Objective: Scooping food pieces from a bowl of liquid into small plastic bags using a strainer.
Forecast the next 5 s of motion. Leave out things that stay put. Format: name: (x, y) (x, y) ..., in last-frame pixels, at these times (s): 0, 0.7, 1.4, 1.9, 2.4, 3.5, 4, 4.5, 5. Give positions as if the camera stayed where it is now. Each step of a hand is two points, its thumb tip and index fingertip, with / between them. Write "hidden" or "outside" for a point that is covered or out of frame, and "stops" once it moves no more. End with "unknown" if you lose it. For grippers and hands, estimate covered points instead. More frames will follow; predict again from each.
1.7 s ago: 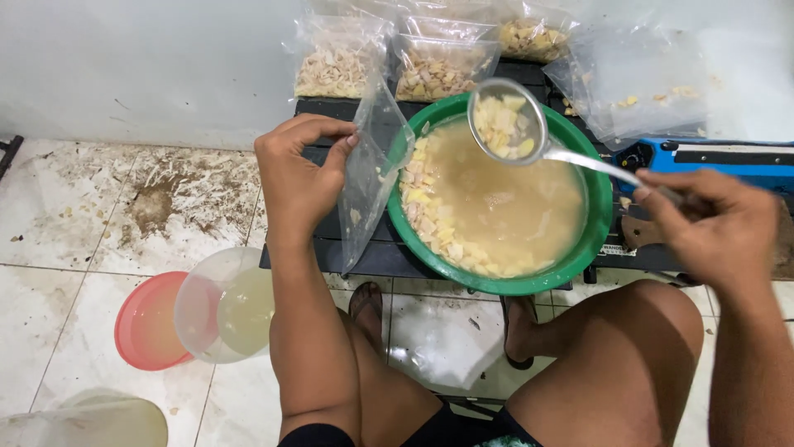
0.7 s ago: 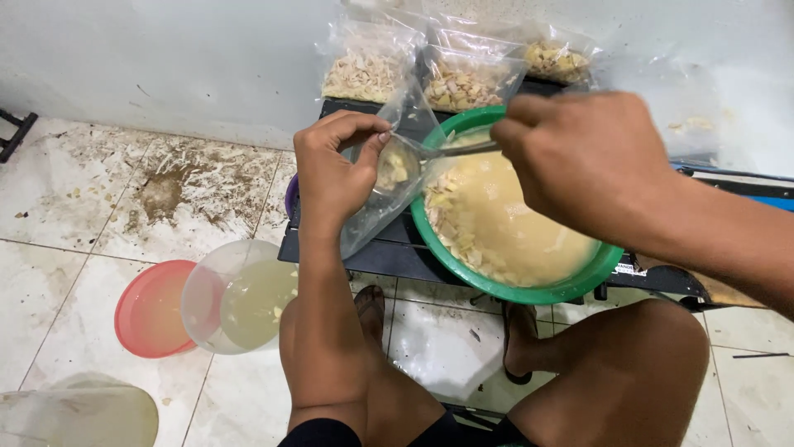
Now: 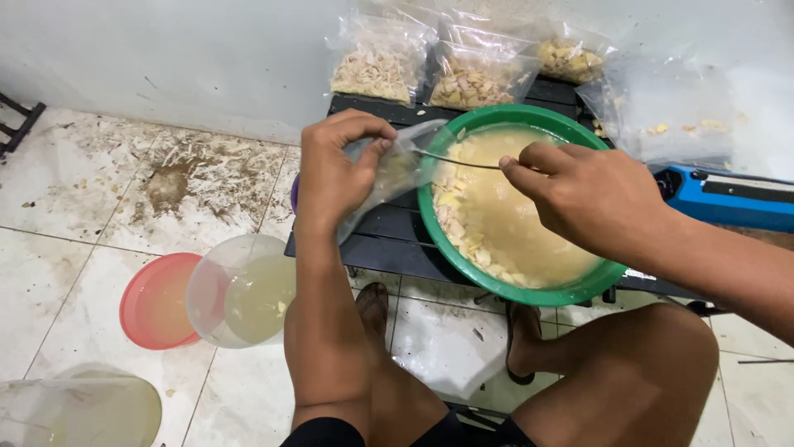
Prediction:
metal strainer ladle: (399, 161) (450, 132) (567, 132) (552, 151) (539, 160) (511, 201) (520, 199) stops
clear plastic bag: (391, 176) (387, 188) (409, 187) (421, 182) (414, 185) (405, 170) (411, 171) (410, 169) (403, 166)
left hand: (381, 150)/(393, 136) (388, 154)/(401, 139) (400, 157)/(413, 144) (402, 149)/(405, 138) (390, 121)/(407, 107) (410, 137)/(410, 137) (412, 132)/(413, 127) (412, 141)/(416, 134) (401, 127)/(401, 114)
right hand: (539, 182)/(511, 161) (610, 176)/(593, 159) (677, 216)/(665, 189) (656, 220)/(650, 204) (637, 229)/(634, 210) (635, 261)/(621, 248) (640, 263)/(630, 249) stops

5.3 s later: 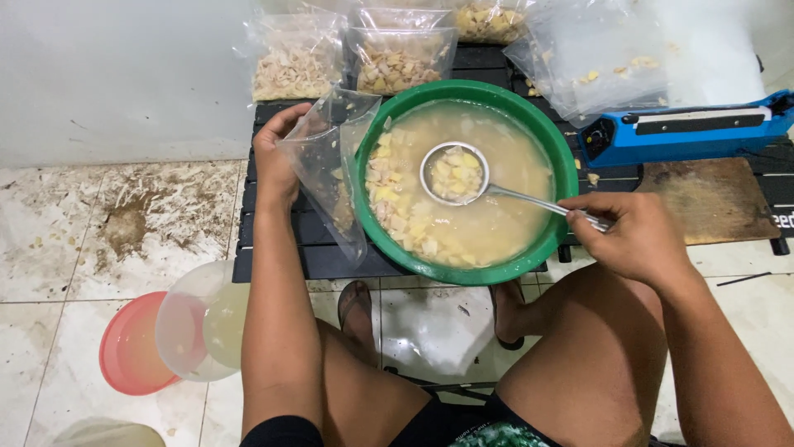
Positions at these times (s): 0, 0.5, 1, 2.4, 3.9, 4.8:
metal strainer ladle: (458, 175) (452, 180) (462, 165) (479, 133) (468, 133) (475, 125)
left hand: (313, 123)/(309, 109) (270, 114)/(267, 97) (338, 157)/(343, 143) (297, 124)/(295, 117) (307, 128)/(305, 124) (309, 131)/(307, 126)
right hand: (579, 221)/(570, 209) (576, 223)/(564, 209) (574, 229)/(570, 207) (585, 228)/(586, 199) (573, 232)/(576, 203) (578, 226)/(584, 202)

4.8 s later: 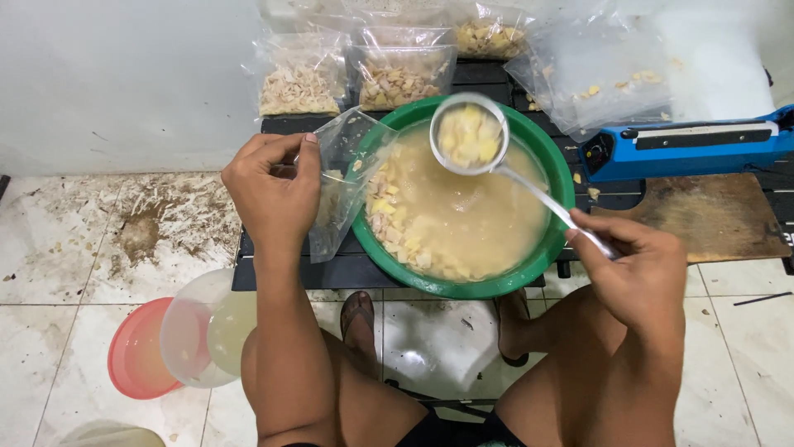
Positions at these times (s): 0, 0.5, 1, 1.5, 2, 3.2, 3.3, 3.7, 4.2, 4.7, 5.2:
metal strainer ladle: (471, 137) (494, 97) (479, 110) (461, 149) (460, 150) (467, 146) (481, 110) (484, 107) (489, 95) (472, 120) (464, 148)
right hand: (573, 237)/(579, 213) (594, 229)/(605, 205) (577, 235)/(584, 211) (568, 242)/(569, 223) (568, 238)/(566, 221) (576, 233)/(578, 219) (592, 224)/(593, 210) (595, 224)/(596, 213) (590, 222)/(592, 212) (581, 225)/(580, 214) (574, 232)/(571, 222)

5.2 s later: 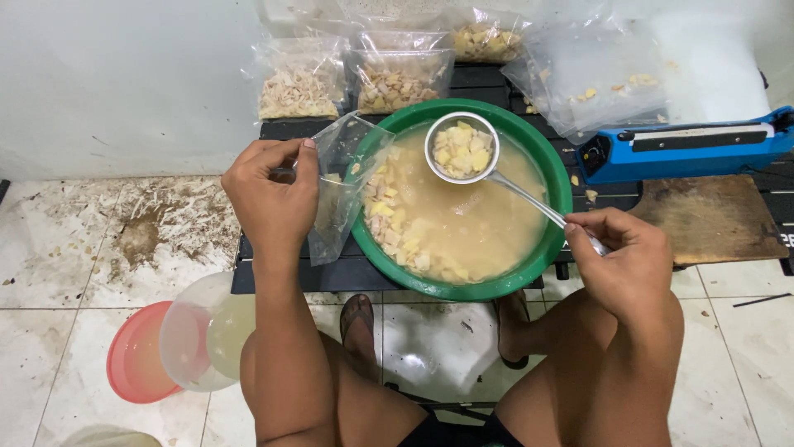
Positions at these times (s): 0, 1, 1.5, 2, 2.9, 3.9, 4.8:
metal strainer ladle: (464, 149) (495, 99) (503, 85) (488, 101) (474, 116) (464, 164) (473, 131)
right hand: (575, 233)/(571, 223) (608, 223)/(608, 213) (615, 223)/(614, 214) (595, 221)/(597, 213) (586, 229)/(587, 217) (578, 245)/(573, 233) (588, 232)/(588, 219)

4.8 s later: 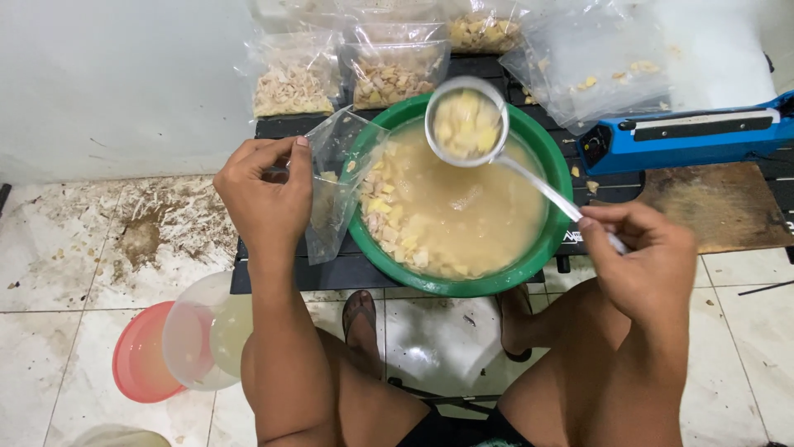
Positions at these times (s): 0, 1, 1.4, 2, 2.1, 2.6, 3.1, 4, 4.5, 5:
metal strainer ladle: (469, 124) (498, 71) (484, 87) (463, 142) (468, 132) (484, 94) (504, 63) (474, 98) (458, 141) (468, 130)
right hand: (588, 223)/(588, 211) (602, 215)/(608, 206) (604, 218)/(603, 207) (578, 229)/(572, 220) (585, 227)/(579, 215) (597, 217)/(600, 208) (609, 214)/(614, 205) (587, 218)/(588, 206) (578, 227)/(574, 216) (586, 224)/(585, 211)

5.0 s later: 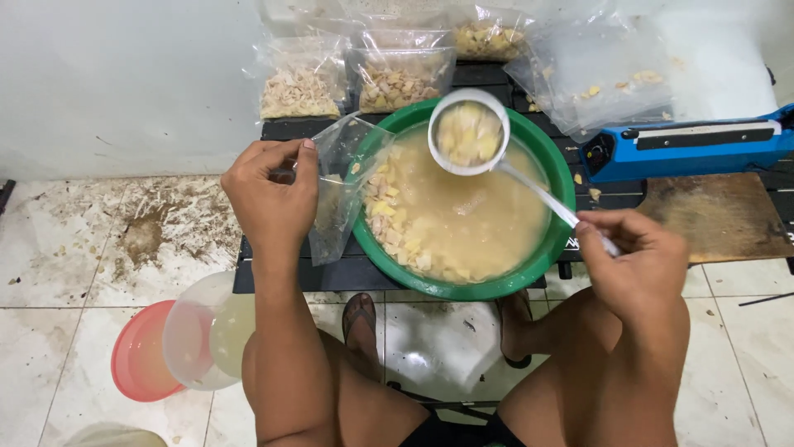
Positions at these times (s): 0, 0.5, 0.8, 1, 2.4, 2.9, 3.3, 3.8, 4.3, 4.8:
metal strainer ladle: (471, 134) (491, 93) (475, 116) (460, 152) (405, 145) (380, 155) (364, 170) (351, 160) (351, 171) (347, 170)
clear plastic bag: (341, 179) (341, 177) (341, 179) (342, 180) (337, 189) (332, 195) (341, 199) (346, 194) (345, 199) (342, 193)
left hand: (307, 147)/(305, 142) (308, 146)/(305, 142) (308, 146)/(305, 142) (307, 148)/(305, 141) (311, 145)/(309, 140) (317, 144)/(314, 141) (325, 149)/(321, 143) (328, 150)/(326, 144) (328, 149)/(326, 145) (323, 147)/(319, 142)
right hand: (587, 229)/(586, 217) (603, 220)/(604, 210) (590, 225)/(589, 211) (587, 236)/(584, 221) (558, 213)/(551, 194) (552, 141)/(540, 123) (508, 117)/(494, 103) (459, 111)/(459, 115) (463, 124)/(461, 127) (462, 135)/(460, 136)

